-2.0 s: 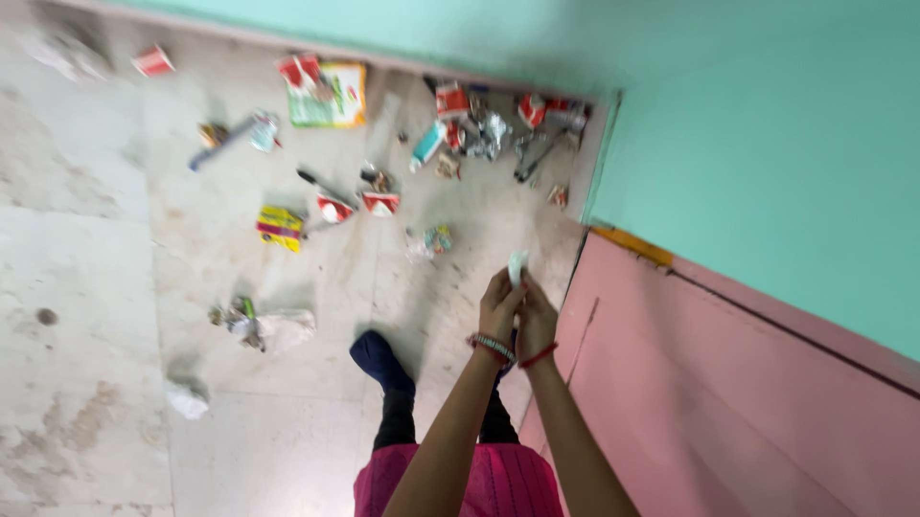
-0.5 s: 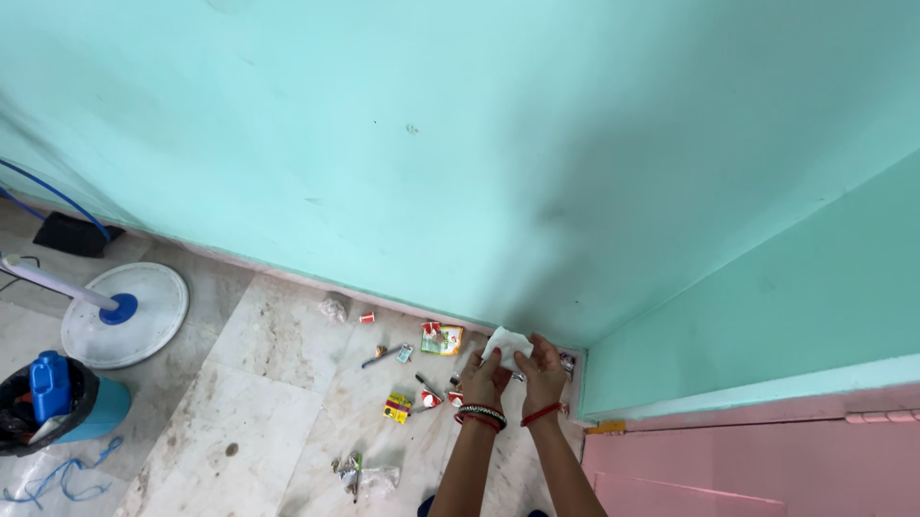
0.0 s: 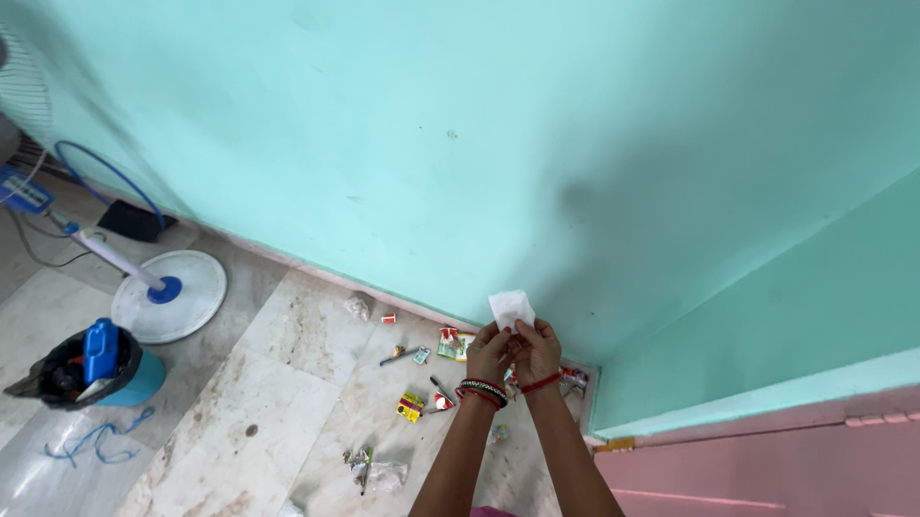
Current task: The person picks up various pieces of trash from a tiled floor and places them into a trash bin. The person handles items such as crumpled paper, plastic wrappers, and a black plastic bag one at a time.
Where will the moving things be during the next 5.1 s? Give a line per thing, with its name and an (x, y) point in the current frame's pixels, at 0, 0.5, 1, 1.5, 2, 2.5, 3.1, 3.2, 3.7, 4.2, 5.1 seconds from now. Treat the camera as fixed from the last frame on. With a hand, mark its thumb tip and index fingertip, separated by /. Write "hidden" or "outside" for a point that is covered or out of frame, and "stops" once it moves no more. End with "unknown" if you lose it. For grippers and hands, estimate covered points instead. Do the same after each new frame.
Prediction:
white folded tissue paper: (512, 309) (473, 344) (406, 406) (238, 493) outside outside outside outside outside outside outside
left hand: (505, 331)/(505, 322) (465, 369)/(467, 360) (402, 426)/(406, 423) outside outside outside outside outside outside outside outside
right hand: (523, 324)/(530, 318) (487, 355)/(496, 354) (427, 406)/(437, 399) (275, 480)/(293, 472) outside outside outside outside outside outside outside

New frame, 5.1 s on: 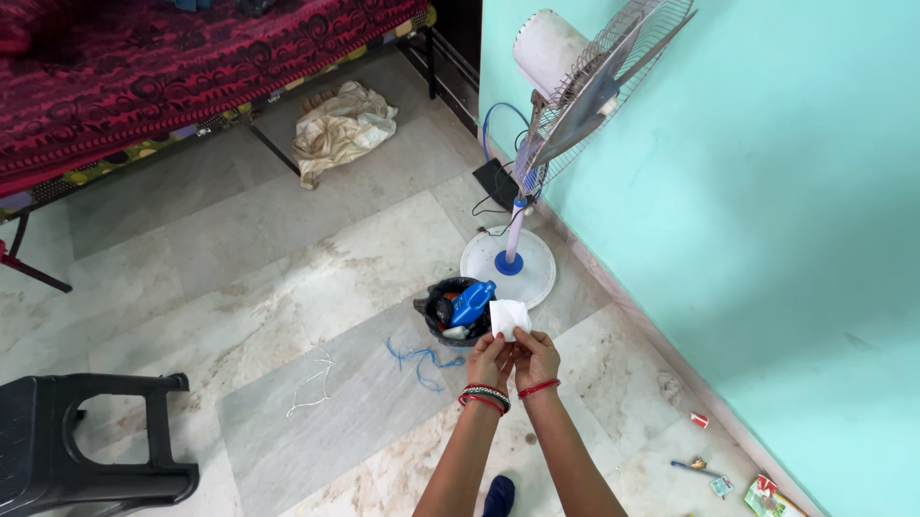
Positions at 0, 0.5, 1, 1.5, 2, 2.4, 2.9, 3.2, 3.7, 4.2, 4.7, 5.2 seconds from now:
white folded tissue paper: (510, 319) (498, 269) (496, 270) (496, 302) (489, 316) (491, 322) (482, 323) stops
left hand: (500, 337)/(498, 336) (484, 282)/(484, 279) (481, 280)/(481, 276) (494, 305)/(492, 308) (487, 319)/(484, 322) (487, 321)/(486, 322) (486, 325)/(480, 328) (478, 313)/(482, 315) (465, 274)/(474, 277) (474, 253)/(482, 256) (491, 233)/(503, 237) (552, 255)/(563, 257)
right hand: (520, 331)/(530, 333) (504, 277)/(515, 281) (497, 274)/(506, 276) (495, 300)/(504, 302) (489, 318)/(494, 319) (491, 326)/(495, 329) (491, 326)/(489, 324) (488, 317)/(486, 311) (487, 285)/(484, 277) (512, 257)/(492, 253) (534, 245)/(512, 236) (603, 273)/(576, 261)

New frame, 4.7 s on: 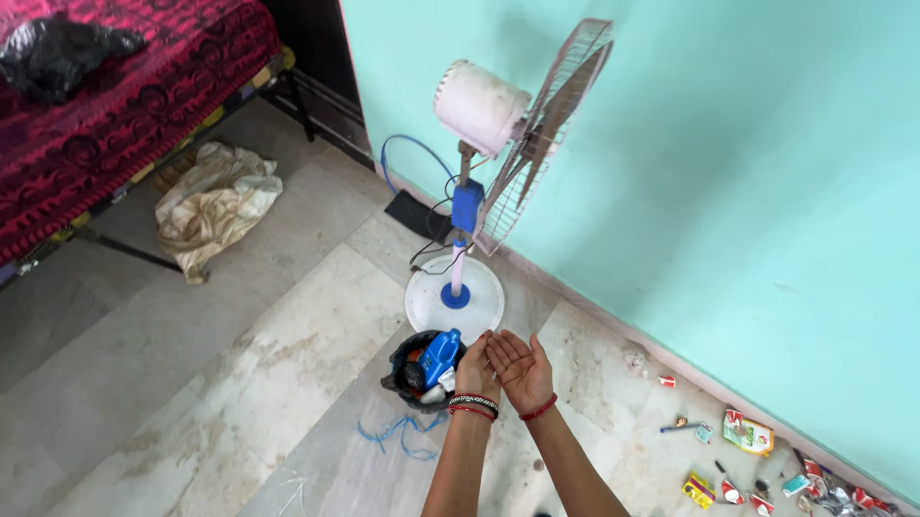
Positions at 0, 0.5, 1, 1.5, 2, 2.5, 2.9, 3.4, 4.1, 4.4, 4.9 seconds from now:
left hand: (480, 339)/(489, 331) (571, 355)/(574, 342) (687, 411)/(681, 393) (744, 442)/(737, 420) (782, 514)/(777, 496) outside outside outside outside outside outside
right hand: (534, 337)/(505, 333) (632, 353)/(596, 347) (750, 410)/(709, 402) (810, 448)/(763, 431) outside/(805, 512) outside outside outside outside outside outside

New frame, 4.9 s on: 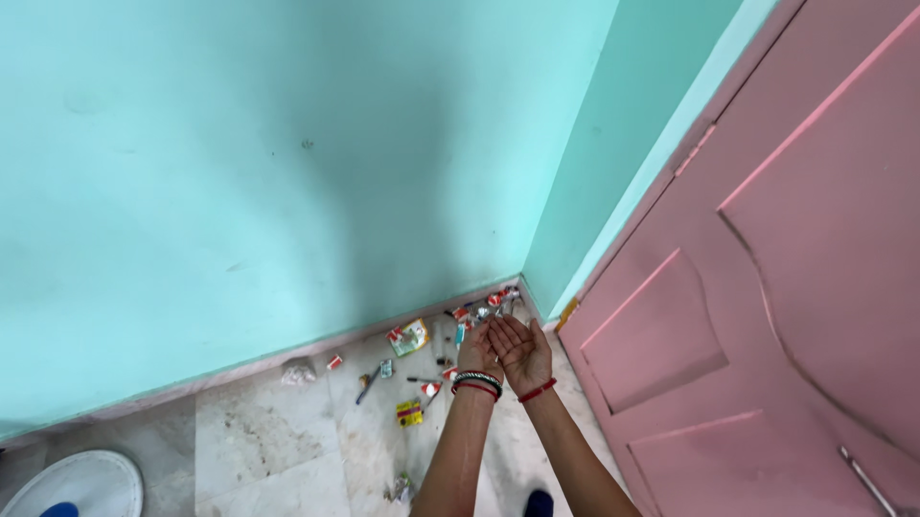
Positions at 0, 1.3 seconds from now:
left hand: (483, 324)/(489, 317) (543, 292)/(547, 289)
right hand: (535, 320)/(507, 317) (593, 286)/(565, 286)

